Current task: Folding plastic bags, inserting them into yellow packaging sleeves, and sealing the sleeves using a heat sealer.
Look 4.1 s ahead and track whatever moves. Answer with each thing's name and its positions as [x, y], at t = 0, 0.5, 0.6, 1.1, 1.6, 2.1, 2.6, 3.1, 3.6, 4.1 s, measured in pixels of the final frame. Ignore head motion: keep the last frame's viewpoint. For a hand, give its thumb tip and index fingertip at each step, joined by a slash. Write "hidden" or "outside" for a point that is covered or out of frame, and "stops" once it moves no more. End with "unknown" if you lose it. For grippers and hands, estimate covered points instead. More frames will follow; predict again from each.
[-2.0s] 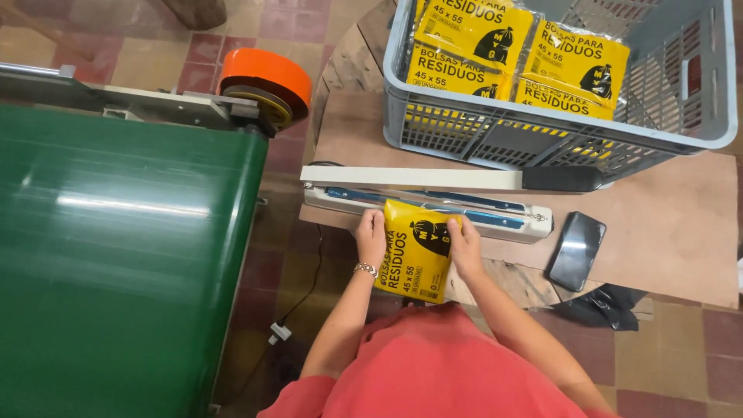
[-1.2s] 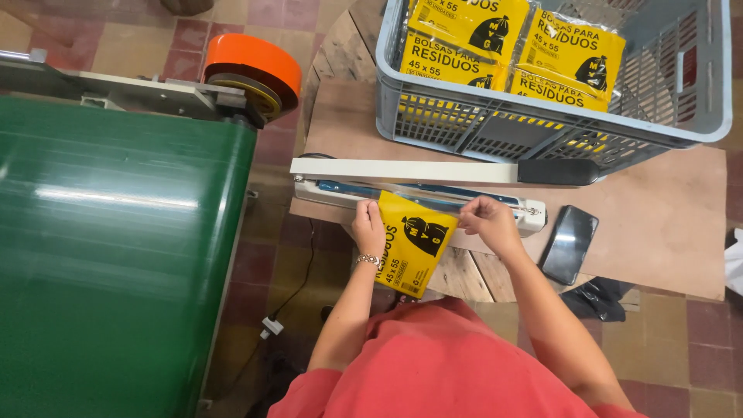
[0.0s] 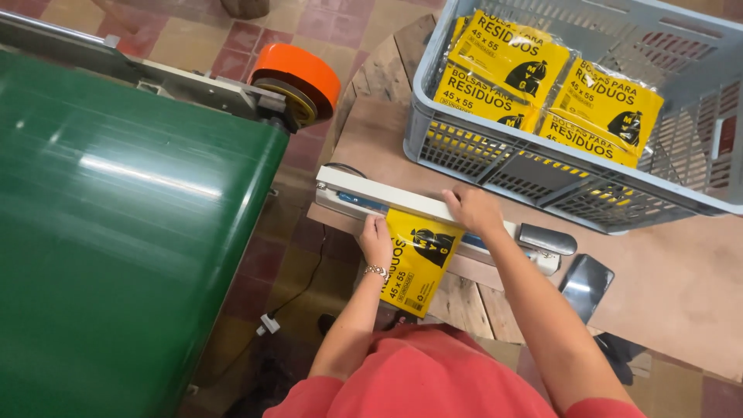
filled yellow bag package: [418, 260] [417, 259] [415, 260] [409, 263] [414, 261] [413, 263] [424, 270] [430, 286] [426, 296] [604, 74]
white heat sealer arm with black handle: [443, 210] [445, 213] [447, 213] [442, 211] [443, 215] [441, 212] [460, 204] stops
left hand: [381, 220]/[386, 222] [386, 221]/[386, 222] [390, 224]/[384, 222] [399, 240]/[390, 236] [409, 241]/[399, 229] [409, 244]/[399, 230] [410, 257]/[399, 239] [413, 279]/[401, 261] [422, 291]/[411, 273] [378, 310]/[362, 288]
right hand: [442, 192]/[451, 199] [441, 196]/[455, 209] [438, 194]/[455, 208] [444, 194]/[466, 212] [445, 198]/[456, 207] [445, 195]/[453, 204] [453, 192]/[454, 197] [435, 255]/[437, 253] [438, 312]/[446, 284] [647, 94]/[667, 67]

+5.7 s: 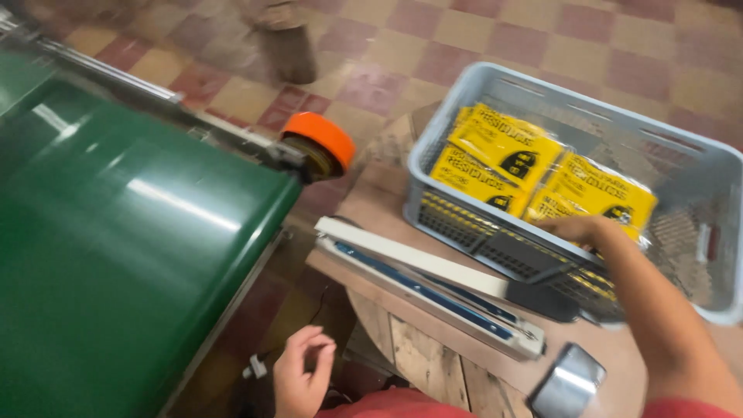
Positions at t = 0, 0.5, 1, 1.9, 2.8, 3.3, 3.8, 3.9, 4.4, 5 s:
left hand: [326, 346]/[319, 328] [269, 382]/[260, 374] outside outside outside outside outside outside outside outside

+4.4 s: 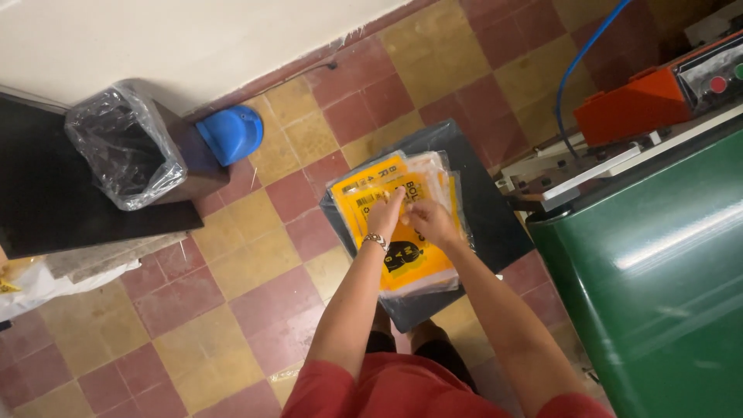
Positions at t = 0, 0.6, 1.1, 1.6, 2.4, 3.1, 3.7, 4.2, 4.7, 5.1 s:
left hand: [407, 192]/[402, 207] [400, 208]/[396, 216] [405, 206]/[399, 209] [396, 205]/[394, 209] [471, 279]/[467, 262] outside [645, 413]/[688, 391] [650, 352]/[686, 344] [626, 304]/[646, 308] [622, 305]/[638, 307]
right hand: [408, 209]/[406, 202] [424, 199]/[428, 195] [410, 218]/[414, 219] [425, 215]/[426, 193] [534, 397]/[533, 389] outside outside/[709, 414] outside outside outside

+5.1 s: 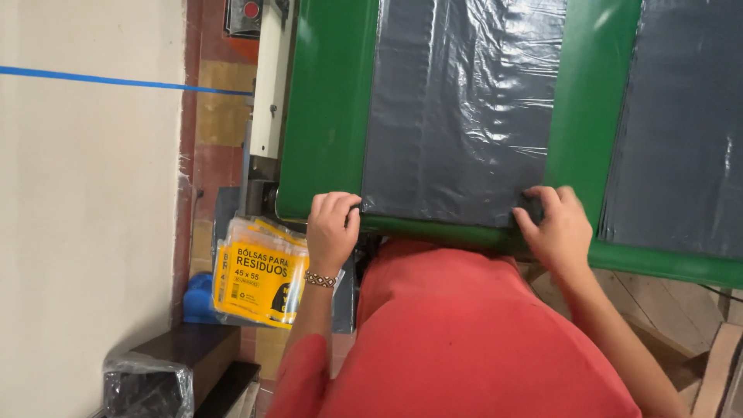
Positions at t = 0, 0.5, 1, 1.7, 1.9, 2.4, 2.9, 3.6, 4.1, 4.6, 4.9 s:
stack of black plastic bags: [464, 102] [460, 96] [454, 85] [458, 81] [460, 85] [462, 90] [462, 79] [462, 83] [466, 81] stops
left hand: [354, 209]/[360, 201] [361, 215]/[357, 200] [366, 211]/[354, 199] [367, 207]/[356, 201] [357, 194]/[357, 194] [369, 176]/[358, 172] [376, 174]/[367, 179] [378, 170]/[375, 172] [385, 179]/[382, 179] [379, 176]/[377, 177] [371, 175]/[368, 178]
right hand: [521, 212]/[529, 194] [382, 205]/[374, 189] [372, 189]/[373, 181] [373, 193]/[372, 186] [378, 193]/[380, 188] [385, 187]/[385, 188] [384, 189]/[385, 189] [386, 190]/[388, 193] [386, 167]/[392, 154] stops

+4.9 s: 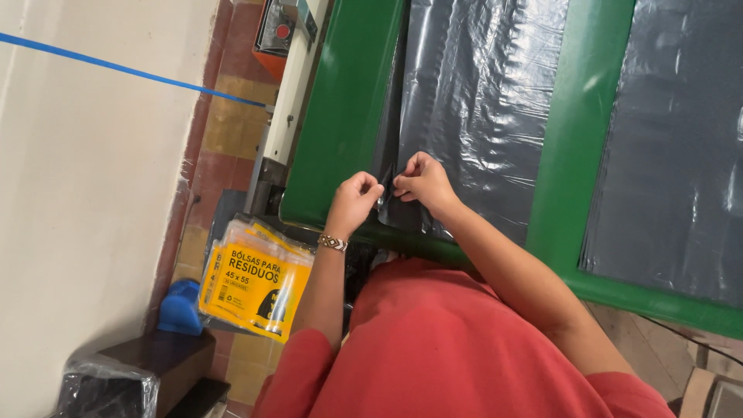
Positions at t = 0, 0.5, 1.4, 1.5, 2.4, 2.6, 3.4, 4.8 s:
stack of black plastic bags: [478, 114] [477, 112] [475, 115] [476, 114] [472, 122] [475, 92] [472, 99] [482, 110]
left hand: [381, 189]/[378, 191] [392, 202]/[381, 164] [387, 200]/[381, 197] [387, 198]/[381, 196] [376, 208]/[382, 209] [370, 211]/[377, 195] [427, 249]/[415, 204] [414, 109]/[406, 99]
right hand: [396, 182]/[407, 173] [394, 182]/[404, 173] [400, 163]/[395, 156] [400, 163]/[391, 155] [401, 160]/[390, 143] [407, 164]/[399, 140] [499, 206]/[512, 205] [528, 35]/[549, 32]

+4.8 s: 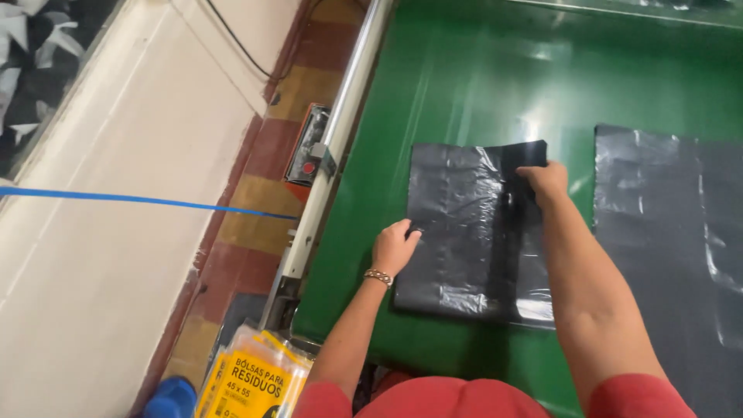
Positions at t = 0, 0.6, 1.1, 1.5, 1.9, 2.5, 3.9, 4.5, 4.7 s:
stack of black plastic bags: [478, 232] [471, 269] stops
stack of black plastic bags: [679, 261] [679, 261] [679, 261] [679, 261] [679, 261] [656, 277] [614, 262] [631, 293] [633, 302]
left hand: [418, 233]/[411, 223] [328, 191]/[303, 169] [333, 189]/[310, 171] [444, 245]/[444, 225] [473, 286]/[474, 247] [593, 411]/[610, 381] [604, 266]/[586, 254] [582, 249]/[573, 248] [559, 240]/[559, 244]
right hand: [512, 174]/[529, 172] [541, 293]/[532, 284] [542, 297]/[531, 285] [538, 304]/[531, 295] [460, 274]/[474, 244] [728, 391]/outside [716, 222]/outside outside outside

